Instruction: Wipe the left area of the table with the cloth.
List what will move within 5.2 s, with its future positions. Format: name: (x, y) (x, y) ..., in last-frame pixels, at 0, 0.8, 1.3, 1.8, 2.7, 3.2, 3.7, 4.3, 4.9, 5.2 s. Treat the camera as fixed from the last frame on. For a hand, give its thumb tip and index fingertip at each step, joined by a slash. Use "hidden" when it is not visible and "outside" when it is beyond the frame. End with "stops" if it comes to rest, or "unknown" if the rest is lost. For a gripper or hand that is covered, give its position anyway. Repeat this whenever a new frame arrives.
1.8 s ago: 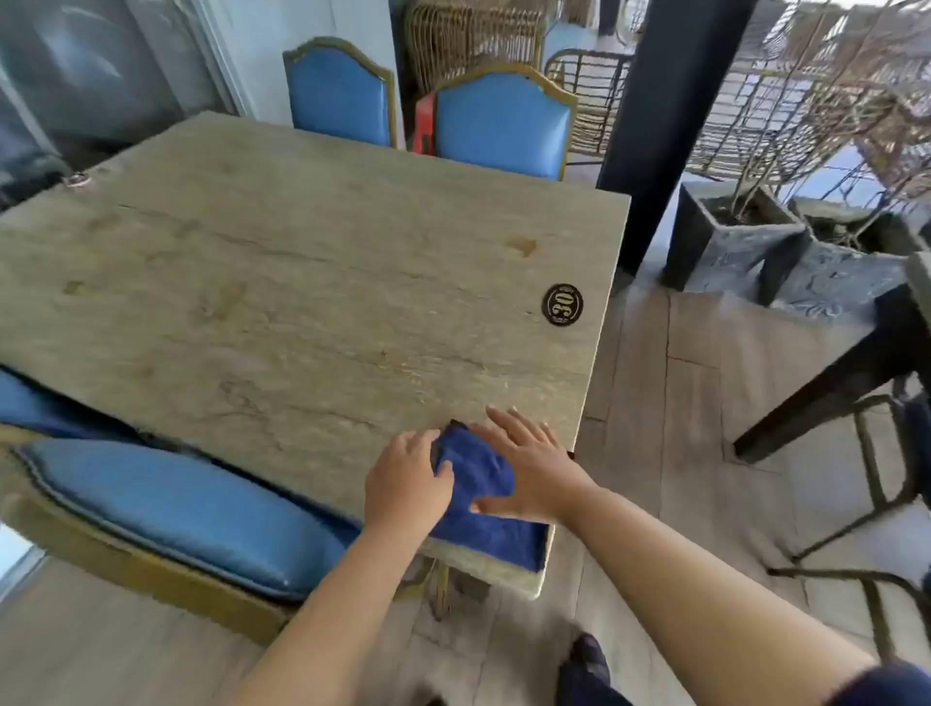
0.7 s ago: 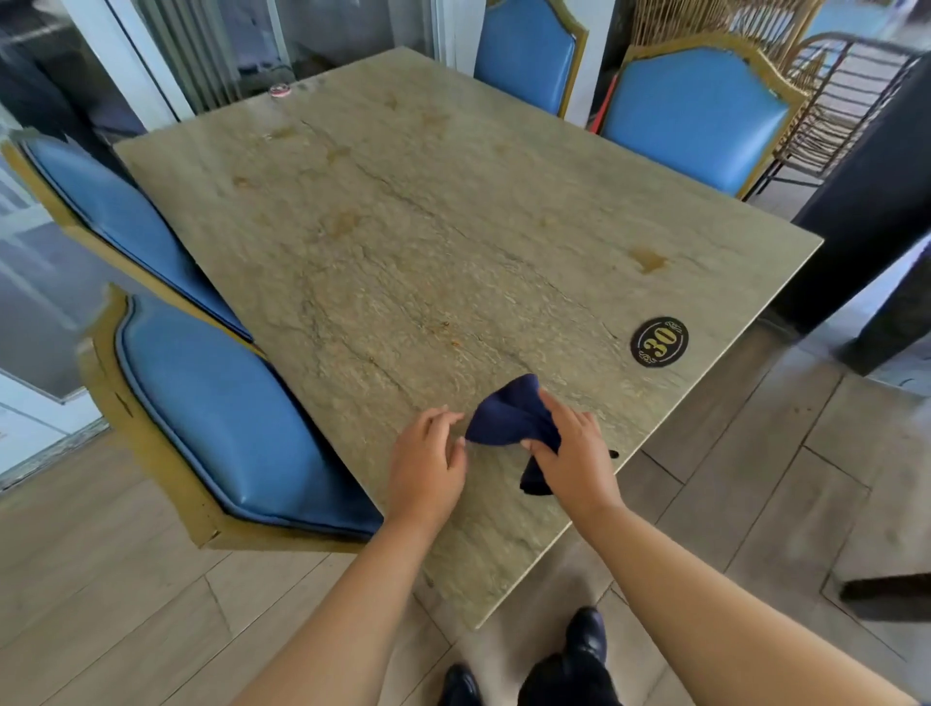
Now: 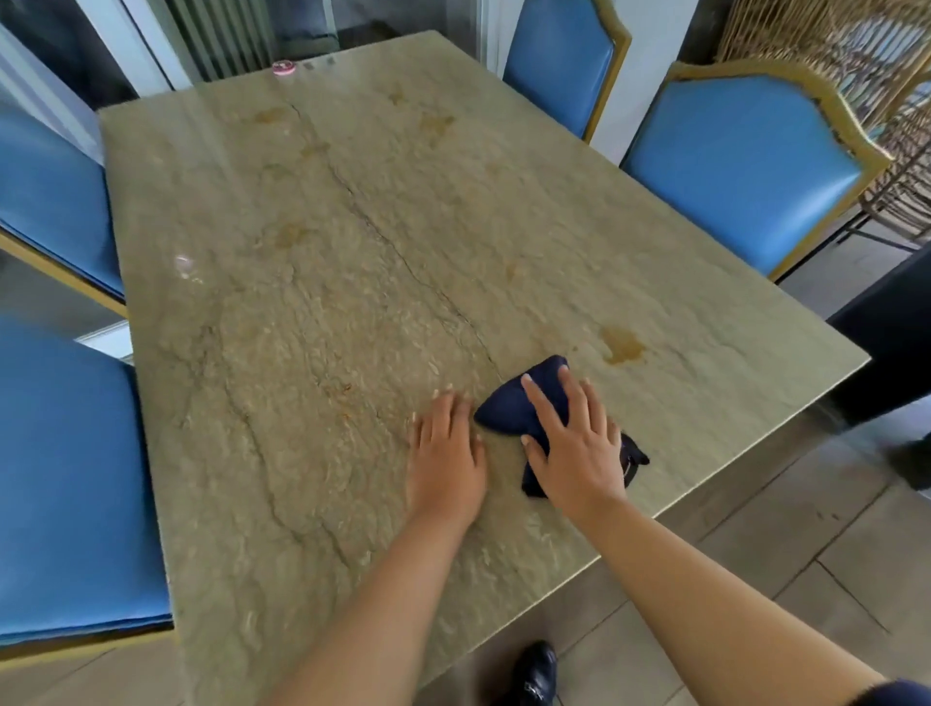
dark blue cloth: (545, 418) (639, 382) (659, 318) (631, 284) (748, 371) (759, 330) (633, 286) (591, 243) (736, 292) (797, 362)
left hand: (474, 434)/(464, 397) (488, 423)/(460, 377) (545, 374)/(500, 348) (551, 369)/(505, 340) (632, 393)/(604, 356) (631, 338)/(602, 307) (628, 331)/(584, 311) (626, 332)/(580, 312) (649, 341)/(611, 319) (697, 346)/(664, 321)
right hand: (526, 436)/(534, 379) (614, 387)/(625, 353) (638, 322)/(643, 292) (615, 294)/(610, 265) (746, 386)/(723, 350) (760, 352)/(731, 322) (644, 299)/(612, 286) (596, 258)/(568, 244) (739, 310)/(707, 284) (821, 388)/(781, 371)

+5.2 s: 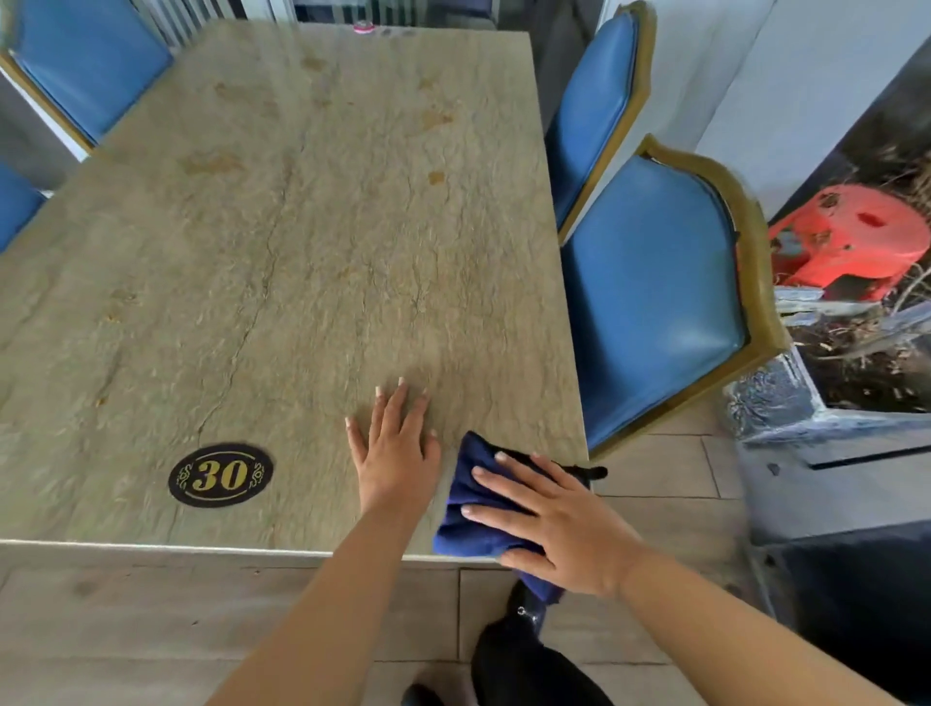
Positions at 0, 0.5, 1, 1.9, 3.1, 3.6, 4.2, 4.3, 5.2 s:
dark blue cloth: (498, 507) (489, 300) (444, 265) (422, 271) (433, 228) (434, 198) (437, 182) (437, 173) (440, 142)
left hand: (425, 430)/(419, 388) (418, 331)/(399, 302) (421, 326)/(396, 296) (468, 257)/(423, 249) (465, 208)/(425, 207) (469, 190)/(432, 182) (465, 171)/(430, 167) (463, 158)/(429, 155) (453, 174)/(419, 191)
right hand: (500, 550)/(470, 504) (489, 317)/(466, 294) (436, 281)/(420, 264) (491, 237)/(469, 209) (481, 173)/(461, 166) (484, 161)/(464, 162) (476, 136)/(455, 133) (472, 133)/(449, 132) (442, 151)/(419, 147)

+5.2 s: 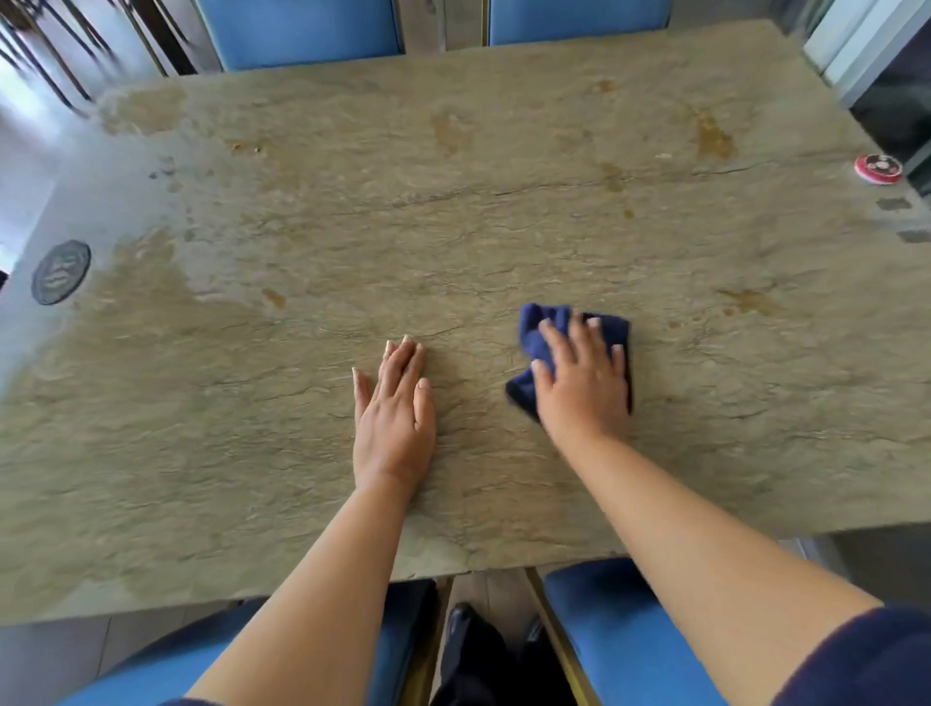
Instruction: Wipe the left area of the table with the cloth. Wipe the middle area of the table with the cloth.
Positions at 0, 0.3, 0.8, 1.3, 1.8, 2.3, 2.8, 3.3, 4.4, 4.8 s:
dark blue cloth: (567, 354) (498, 479) (600, 476) (685, 393) (699, 418) (838, 427) (802, 305) (820, 273) outside outside
left hand: (420, 380)/(418, 344) (408, 378)/(418, 344) (512, 391)/(497, 358) (625, 399)/(593, 349) (608, 395)/(590, 346) (741, 373)/(733, 326) (754, 364)/(732, 311) (776, 371)/(752, 315) outside outside
right hand: (537, 360)/(546, 325) (491, 514)/(457, 470) (600, 517)/(559, 471) (664, 422)/(644, 368) (679, 449)/(657, 388) (812, 450)/(800, 391) (770, 312)/(772, 278) (782, 277)/(796, 240) outside outside

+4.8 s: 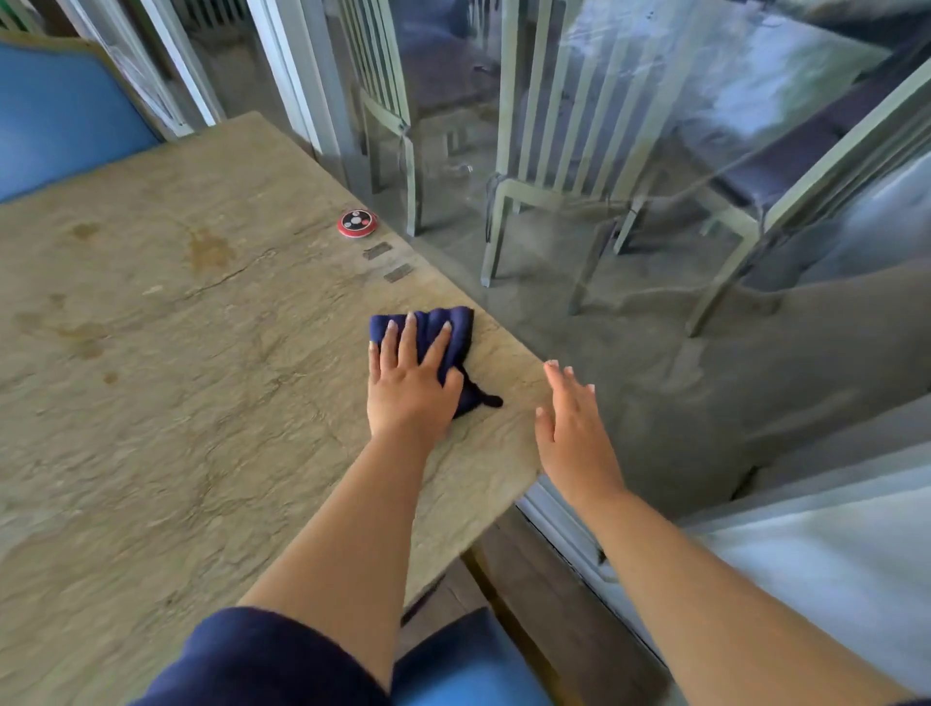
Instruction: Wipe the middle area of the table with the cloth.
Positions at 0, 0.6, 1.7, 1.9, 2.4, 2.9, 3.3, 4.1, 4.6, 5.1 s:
dark blue cloth: (426, 354) (465, 421) (178, 331) (139, 392) (88, 473) (6, 404) (22, 459) outside outside outside
left hand: (454, 369)/(444, 325) (347, 416)/(339, 377) (109, 480)/(40, 452) (92, 494)/(35, 459) (1, 523)/outside outside outside outside outside outside
right hand: (544, 403)/(550, 358) (400, 447)/(432, 387) (134, 357)/(134, 319) (131, 423)/(106, 408) (49, 520)/(44, 472) outside outside/(3, 436) outside outside outside

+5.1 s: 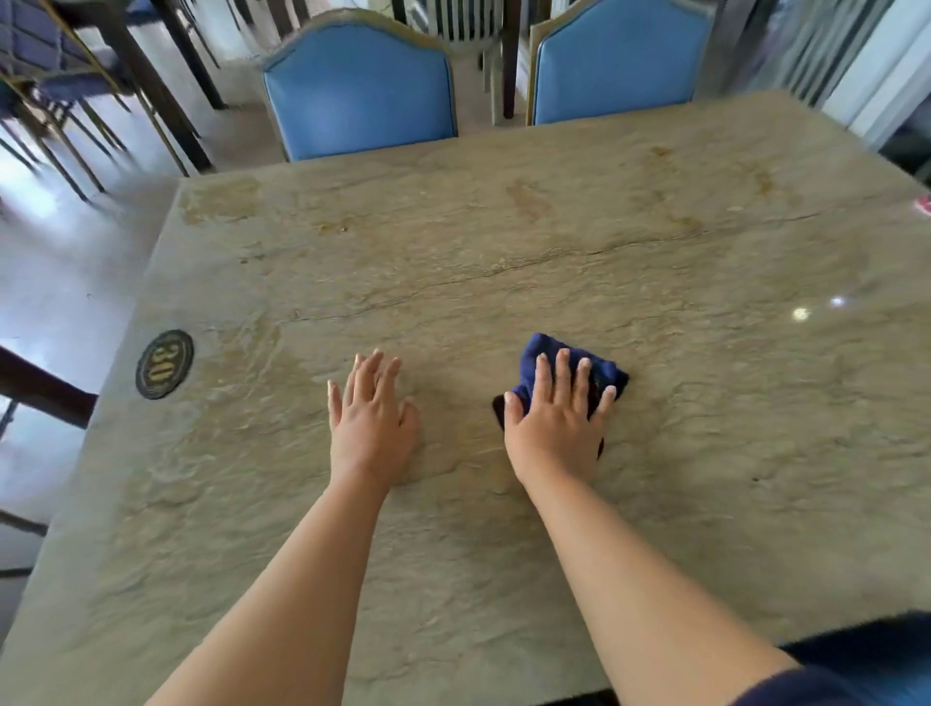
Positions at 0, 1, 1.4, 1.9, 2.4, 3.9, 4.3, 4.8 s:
dark blue cloth: (563, 384) (486, 327) (398, 377) (364, 401) (343, 297) (266, 330) (284, 297) (242, 283)
left hand: (404, 395)/(391, 352) (391, 394)/(353, 354) (323, 408)/(333, 375) (278, 399)/(274, 350) (275, 396)/(263, 343) (264, 336)/(287, 303) (287, 318)/(310, 288) (230, 294)/(262, 277)
right hand: (513, 390)/(547, 355) (461, 340)/(468, 307) (355, 392)/(377, 350) (320, 398)/(361, 358) (312, 300)/(325, 273) (281, 389)/(323, 371) (282, 382)/(330, 367) (242, 350)/(282, 333)

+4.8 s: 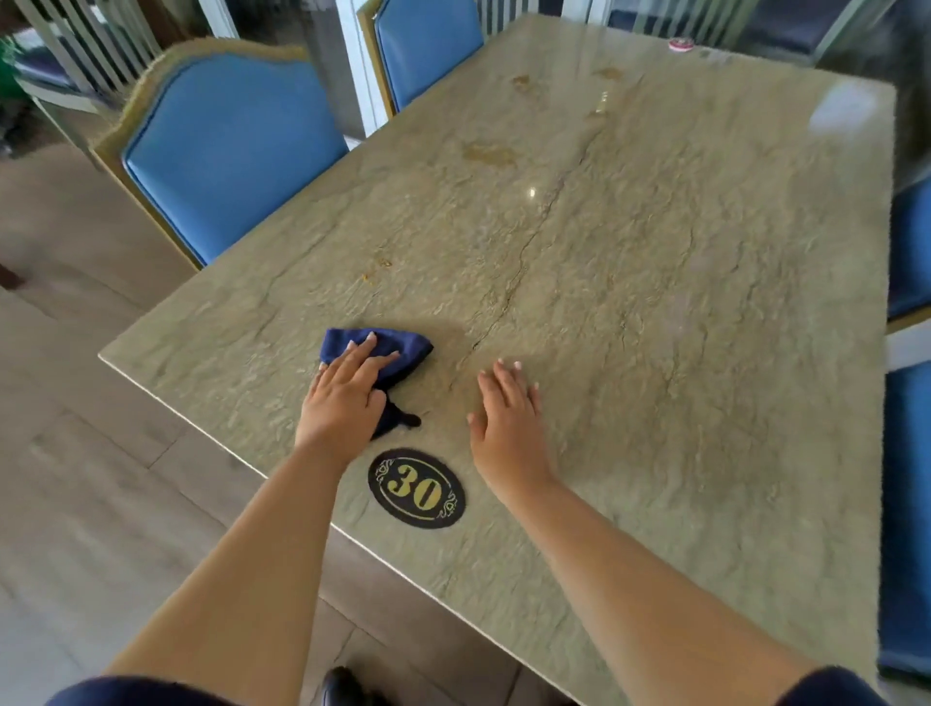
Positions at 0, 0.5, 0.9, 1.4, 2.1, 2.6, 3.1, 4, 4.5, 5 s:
dark blue cloth: (372, 370) (298, 394) (343, 398) (377, 326) (360, 337) (275, 350) (274, 324) (330, 412) (318, 448) (213, 393)
left hand: (372, 388)/(387, 349) (294, 417)/(324, 380) (319, 423)/(366, 402) (357, 352)/(397, 338) (336, 358)/(379, 352) (247, 372)/(297, 366) (261, 350)/(300, 333) (256, 311)/(285, 280) (253, 311)/(282, 280) (235, 292)/(278, 286)
right hand: (474, 406)/(486, 365) (405, 436)/(433, 398) (450, 386)/(453, 347) (469, 327)/(477, 275) (456, 330)/(471, 298) (311, 405)/(357, 385) (312, 412)/(351, 385) (302, 389)/(341, 393) (302, 429)/(345, 426) (203, 373)/(246, 372)

